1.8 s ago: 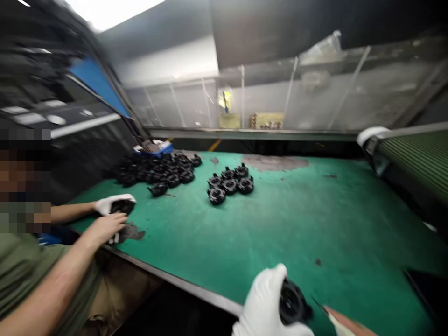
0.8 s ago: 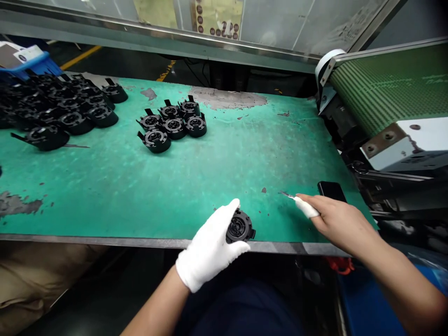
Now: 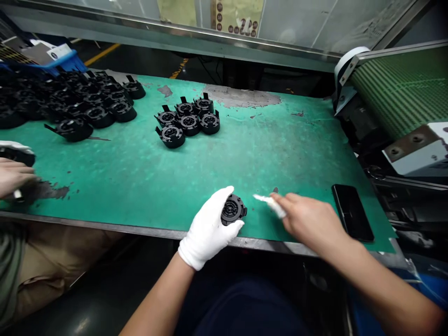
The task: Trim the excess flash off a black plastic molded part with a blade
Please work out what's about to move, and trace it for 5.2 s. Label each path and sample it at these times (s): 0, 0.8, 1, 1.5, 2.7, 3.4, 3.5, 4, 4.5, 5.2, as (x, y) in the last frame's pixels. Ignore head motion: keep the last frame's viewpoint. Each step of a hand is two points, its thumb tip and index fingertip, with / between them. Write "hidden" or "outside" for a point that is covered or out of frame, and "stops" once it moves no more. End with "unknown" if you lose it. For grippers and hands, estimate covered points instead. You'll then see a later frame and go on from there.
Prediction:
round black plastic molded part: (232, 210) (228, 200) (228, 202) (237, 213) (239, 213) stops
trimming blade with white handle: (270, 201) (258, 198) (289, 171) (263, 214) (261, 216) (264, 212) (263, 215) (256, 217) (257, 213) (261, 215)
left hand: (239, 223)/(231, 189) (242, 214)/(226, 179) (240, 214)/(227, 179) (244, 233)/(237, 191) (246, 220)/(240, 192) (246, 223)/(249, 192) (244, 225)/(249, 191) (257, 226)/(241, 191) stops
right hand: (291, 207)/(276, 195) (271, 202)/(256, 194) (296, 181)/(285, 174) (273, 220)/(260, 214) (277, 223)/(261, 213) (274, 219)/(262, 213) (272, 221)/(260, 216) (268, 223)/(254, 216) (267, 218)/(255, 214) (272, 224)/(263, 225)

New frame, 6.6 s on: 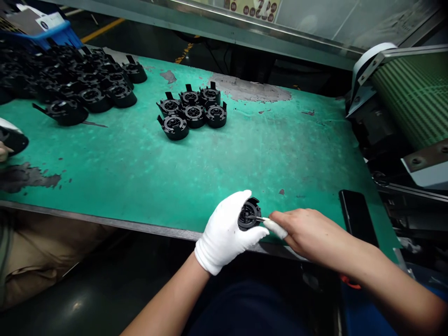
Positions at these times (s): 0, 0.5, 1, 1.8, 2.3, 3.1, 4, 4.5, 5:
trimming blade with white handle: (267, 220) (278, 208) (266, 206) (270, 225) (270, 217) (277, 219) (279, 222) (276, 229) (276, 233)
left hand: (265, 232)/(249, 193) (263, 232)/(247, 231) (264, 231)/(249, 195) (263, 230)/(251, 198) (261, 229)/(247, 198) (269, 235)/(248, 196) (271, 238)/(250, 199) (271, 237)/(254, 201) (269, 233)/(248, 201)
right hand: (288, 230)/(280, 233) (287, 216)/(272, 208) (278, 209)/(266, 206) (282, 235)/(267, 230) (274, 234)/(258, 222) (289, 227)/(274, 219) (290, 232)/(273, 222) (290, 242)/(273, 226) (283, 249)/(265, 232)

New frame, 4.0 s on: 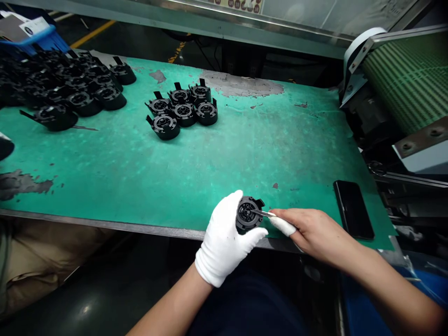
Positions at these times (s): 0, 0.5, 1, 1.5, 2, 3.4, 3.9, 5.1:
trimming blade with white handle: (272, 217) (270, 224) (268, 227) (275, 211) (265, 216) (257, 237) (262, 221) (267, 219)
left hand: (263, 232)/(241, 195) (263, 231)/(245, 196) (261, 228)/(239, 197) (243, 241)/(228, 211) (255, 235)/(238, 194) (262, 234)/(245, 200) (263, 234)/(248, 206) (258, 225)/(236, 192)
right hand: (283, 225)/(267, 217) (283, 236)/(267, 221) (276, 242)/(257, 227) (282, 222)/(261, 211) (280, 230)/(262, 215) (270, 250)/(253, 235) (272, 228)/(261, 217) (276, 227)/(263, 218)

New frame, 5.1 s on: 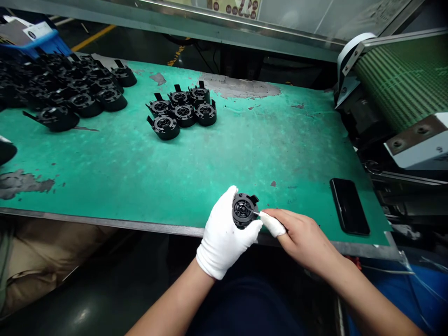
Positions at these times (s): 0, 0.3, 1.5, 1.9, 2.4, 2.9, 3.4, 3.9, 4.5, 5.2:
round black plastic molded part: (244, 210) (243, 210) (245, 209) (244, 213) (241, 210) (243, 211) (243, 214) (241, 215) (243, 214) (219, 200)
trimming blade with white handle: (264, 216) (264, 221) (268, 220) (275, 220) (266, 217) (266, 212) (262, 233) (259, 234) (262, 231) (275, 221)
left hand: (256, 221)/(234, 189) (257, 225)/(234, 189) (261, 217)/(243, 200) (259, 232)/(243, 193) (252, 231)/(248, 191) (253, 229)/(248, 193) (259, 232)/(238, 194) (257, 233)/(237, 195) (258, 231)/(239, 195) (224, 204)/(209, 174)
right hand: (273, 223)/(261, 214) (275, 234)/(262, 230) (283, 229)/(269, 217) (284, 227)/(271, 221) (281, 217)/(263, 213) (279, 216)/(265, 210) (275, 244)/(255, 232) (275, 246)/(254, 233) (275, 242)/(254, 228) (288, 232)/(265, 223)

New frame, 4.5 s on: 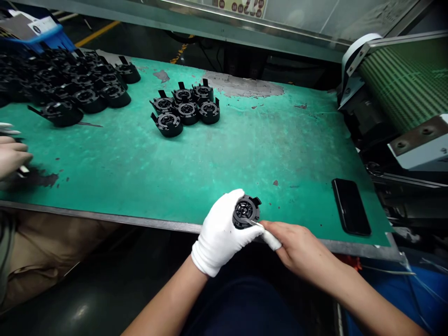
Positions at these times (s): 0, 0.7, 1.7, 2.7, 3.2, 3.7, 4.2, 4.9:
round black plastic molded part: (246, 212) (222, 196) (245, 212) stops
trimming blade with white handle: (265, 229) (278, 219) (265, 216) (265, 216) (264, 215) (265, 216) (268, 224) (266, 224)
left hand: (261, 228)/(242, 193) (227, 201)/(213, 171) (256, 221)/(238, 193) (255, 220)/(238, 194) (253, 219)/(239, 193) (257, 222)/(241, 195) (254, 224)/(241, 191) (255, 225)/(247, 190)
right hand: (277, 240)/(256, 226) (291, 231)/(267, 221) (274, 221)/(263, 211) (272, 223)/(262, 212) (273, 222)/(262, 210) (276, 224)/(263, 213) (281, 233)/(262, 221) (281, 234)/(261, 230)

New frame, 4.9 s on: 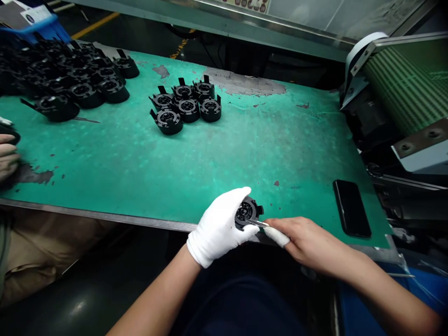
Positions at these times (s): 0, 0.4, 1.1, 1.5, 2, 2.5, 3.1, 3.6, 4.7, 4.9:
round black plastic molded part: (246, 213) (246, 213) (247, 213) (239, 212) (241, 210) (244, 210) (242, 211) (245, 208) (250, 197) (245, 200)
trimming blade with white handle: (267, 226) (264, 221) (267, 223) (265, 241) (258, 257) (256, 273) (267, 268) (256, 275) (294, 243) (295, 241)
left hand: (255, 226)/(248, 190) (254, 226)/(249, 191) (256, 228)/(252, 191) (250, 223)/(232, 194) (253, 220)/(242, 197) (254, 223)/(236, 192) (257, 221)/(245, 199) (255, 221)/(239, 197) (246, 196)/(249, 171) (226, 180)/(217, 160)
right hand: (282, 236)/(262, 232) (281, 230)/(260, 222) (287, 231)/(270, 235) (265, 244)/(258, 251) (252, 253)/(248, 261) (246, 249)/(241, 267) (265, 238)/(259, 261) (256, 243)/(250, 267) (297, 223)/(286, 237) (297, 223)/(286, 234)

